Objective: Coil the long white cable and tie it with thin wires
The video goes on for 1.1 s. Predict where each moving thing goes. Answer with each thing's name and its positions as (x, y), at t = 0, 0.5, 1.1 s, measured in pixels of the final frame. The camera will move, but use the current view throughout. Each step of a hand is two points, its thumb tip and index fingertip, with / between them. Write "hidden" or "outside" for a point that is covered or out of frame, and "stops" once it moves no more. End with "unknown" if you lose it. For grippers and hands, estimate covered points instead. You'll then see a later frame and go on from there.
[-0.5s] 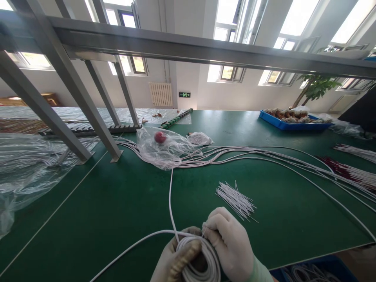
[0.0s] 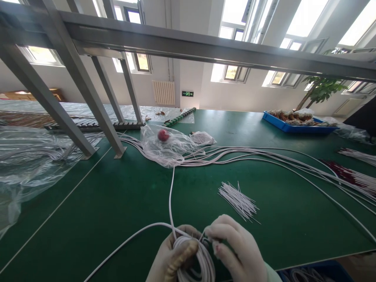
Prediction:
thin white tie wire: (203, 236) (205, 248) (209, 247)
right hand: (217, 241)/(207, 237) (209, 251)/(203, 244) (212, 253)/(223, 260)

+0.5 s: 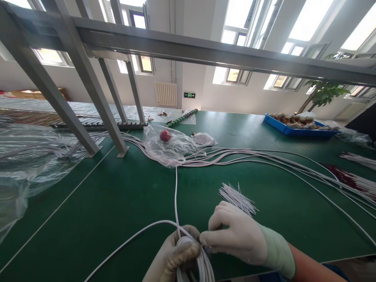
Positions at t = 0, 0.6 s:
right hand: (208, 247)/(202, 241) (211, 250)/(222, 257)

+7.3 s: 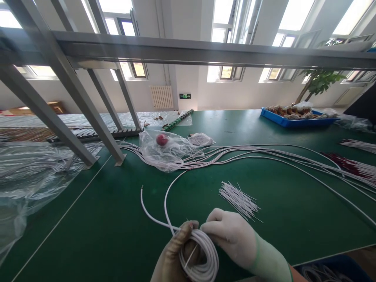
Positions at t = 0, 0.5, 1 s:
long white coiled cable: (199, 255) (196, 249) (197, 248)
thin white tie wire: (194, 237) (196, 235) (201, 222)
left hand: (188, 226)/(192, 226) (195, 242)/(195, 226) (192, 223)/(197, 222)
right hand: (206, 231)/(200, 235) (205, 259)/(196, 211) (202, 231)/(193, 221)

